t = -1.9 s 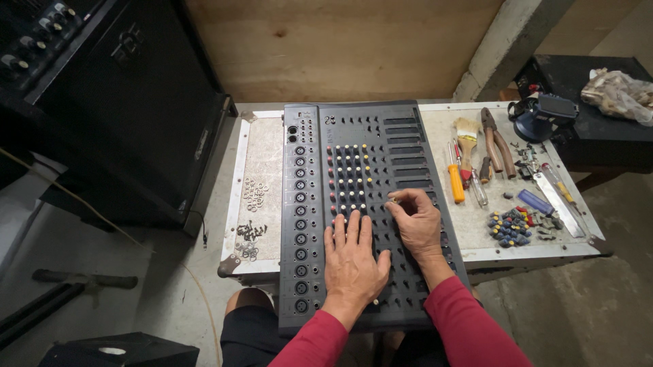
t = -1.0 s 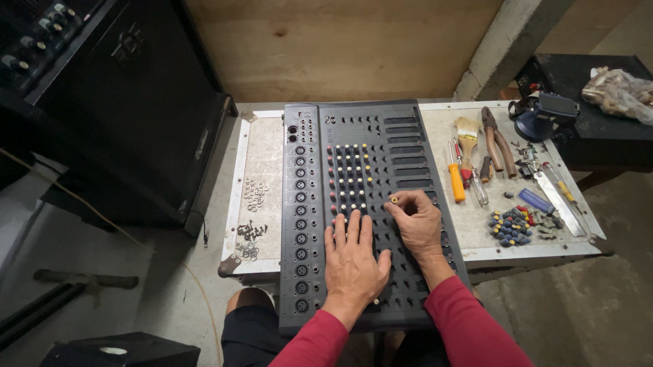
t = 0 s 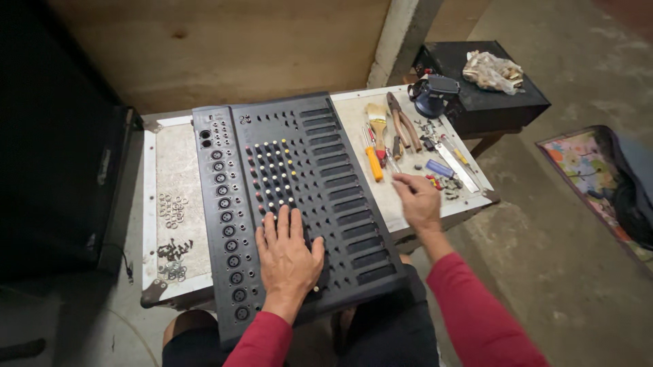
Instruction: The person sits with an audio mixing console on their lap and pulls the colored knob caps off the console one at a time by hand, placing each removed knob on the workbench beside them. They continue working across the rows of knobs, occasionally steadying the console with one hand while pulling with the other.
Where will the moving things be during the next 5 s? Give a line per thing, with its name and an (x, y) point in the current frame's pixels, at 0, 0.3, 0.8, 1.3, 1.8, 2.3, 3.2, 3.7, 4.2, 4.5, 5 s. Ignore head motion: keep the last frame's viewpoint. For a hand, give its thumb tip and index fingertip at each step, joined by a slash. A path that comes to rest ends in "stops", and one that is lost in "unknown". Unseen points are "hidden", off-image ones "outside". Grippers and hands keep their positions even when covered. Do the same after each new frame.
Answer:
yellow-topped knob cap: (294, 173) (294, 173) (294, 173) (294, 173) (293, 171) (294, 169) (300, 160) (303, 155) (314, 198) (306, 204) (304, 205)
right hand: (394, 181)/(395, 175) (421, 205)/(424, 199) (415, 205)/(418, 200) (333, 180)/(334, 173) (293, 175)/(296, 169) (294, 173)/(295, 168) (293, 172)/(295, 168) (304, 155)/(305, 152) (315, 204)/(320, 199) (309, 209)/(310, 200) (308, 210)/(309, 199)

